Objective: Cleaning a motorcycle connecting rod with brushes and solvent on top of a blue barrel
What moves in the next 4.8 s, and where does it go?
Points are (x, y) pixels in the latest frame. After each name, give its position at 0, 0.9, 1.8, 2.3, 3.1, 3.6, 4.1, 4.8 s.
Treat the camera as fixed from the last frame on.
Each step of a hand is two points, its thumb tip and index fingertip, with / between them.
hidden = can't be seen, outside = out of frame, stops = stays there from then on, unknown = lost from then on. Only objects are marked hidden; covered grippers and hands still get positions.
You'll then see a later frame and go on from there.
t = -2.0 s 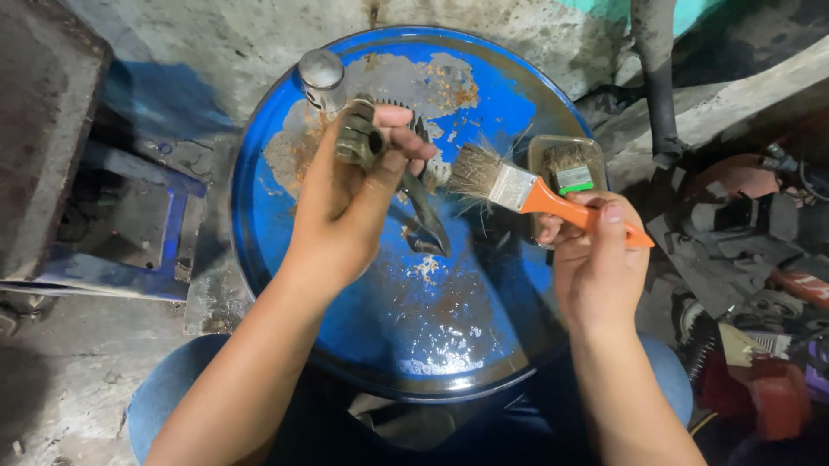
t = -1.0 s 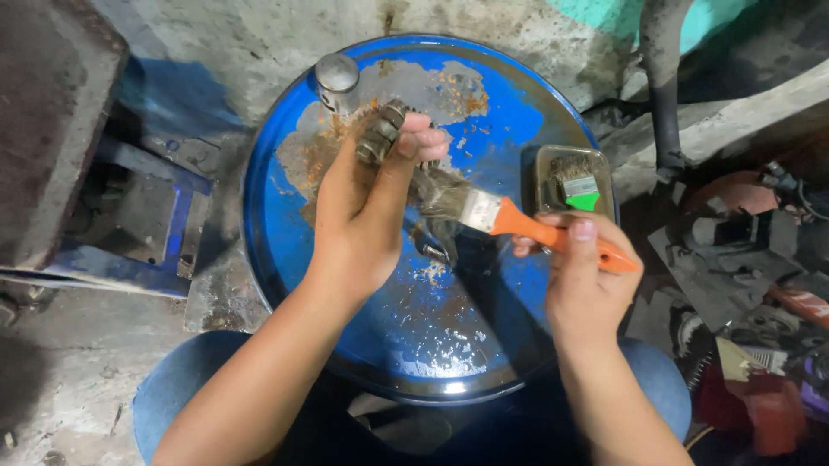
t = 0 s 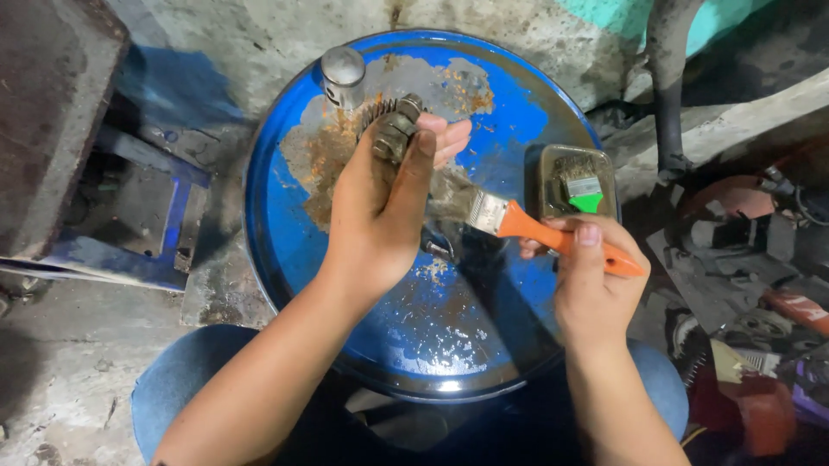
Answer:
metal lever arm with clamp bolt: (422, 181) (437, 185) (435, 186) (440, 190) (442, 185) (451, 185) (454, 184) (466, 185)
orange-handled paintbrush: (518, 223) (524, 230) (525, 242) (525, 247) (538, 226) (588, 194) (586, 217) (611, 200)
left hand: (425, 140)/(440, 123) (434, 144)/(453, 142) (445, 146)/(468, 145) (452, 151)/(470, 154) (446, 145)/(460, 140) (456, 167)/(465, 145) (466, 176)/(482, 163) (485, 194)/(497, 173)
right hand: (585, 226)/(551, 230) (579, 256)/(559, 247) (585, 292)/(562, 263) (586, 302)/(560, 270) (588, 234)/(561, 235) (597, 192)/(594, 194) (604, 197)/(614, 236) (640, 197)/(627, 202)

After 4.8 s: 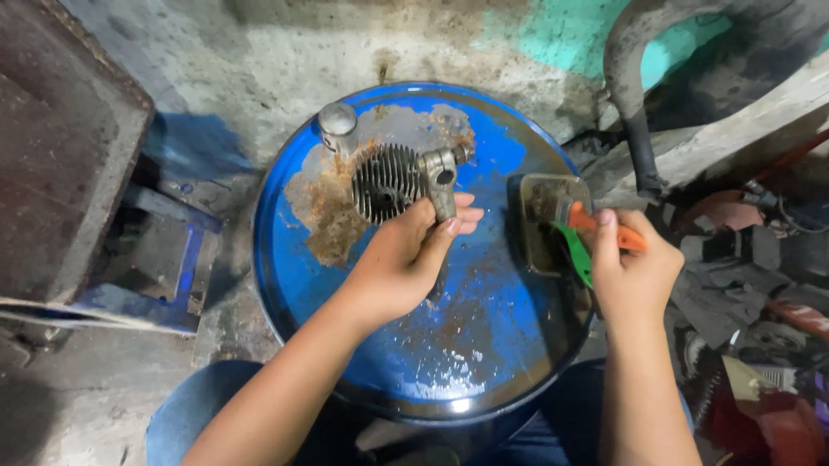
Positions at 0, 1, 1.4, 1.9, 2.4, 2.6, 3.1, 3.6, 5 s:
metal lever arm with clamp bolt: (443, 214) (465, 217) (461, 216) (458, 212) (454, 216) (457, 217) (451, 213) (451, 213) (444, 213)
orange-handled paintbrush: (583, 220) (563, 253) (543, 257) (537, 262) (542, 264) (534, 266) (517, 278) (510, 281) (511, 290)
left hand: (457, 219)/(472, 202) (466, 226)/(438, 252) (462, 227)/(471, 221) (455, 228)/(475, 204) (453, 213)/(471, 187) (452, 212)/(457, 221) (448, 209)/(458, 204) (450, 209)/(452, 213) (444, 209)/(459, 193)
right hand: (608, 216)/(598, 221) (629, 306)/(607, 273) (592, 304)/(569, 279) (590, 300)/(564, 282) (600, 297)/(571, 278) (593, 281)/(561, 276) (561, 300)/(539, 296) (556, 299)/(533, 297) (546, 292)/(533, 304)

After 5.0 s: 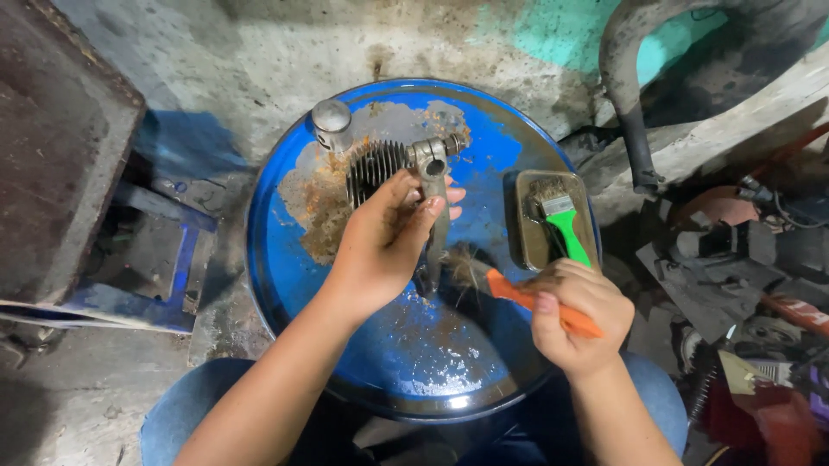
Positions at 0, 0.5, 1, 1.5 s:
orange-handled paintbrush: (505, 287) (519, 268) (508, 277) (567, 226)
right hand: (540, 289)/(527, 301) (575, 296)/(545, 280) (558, 280)/(533, 280) (607, 229)/(588, 234)

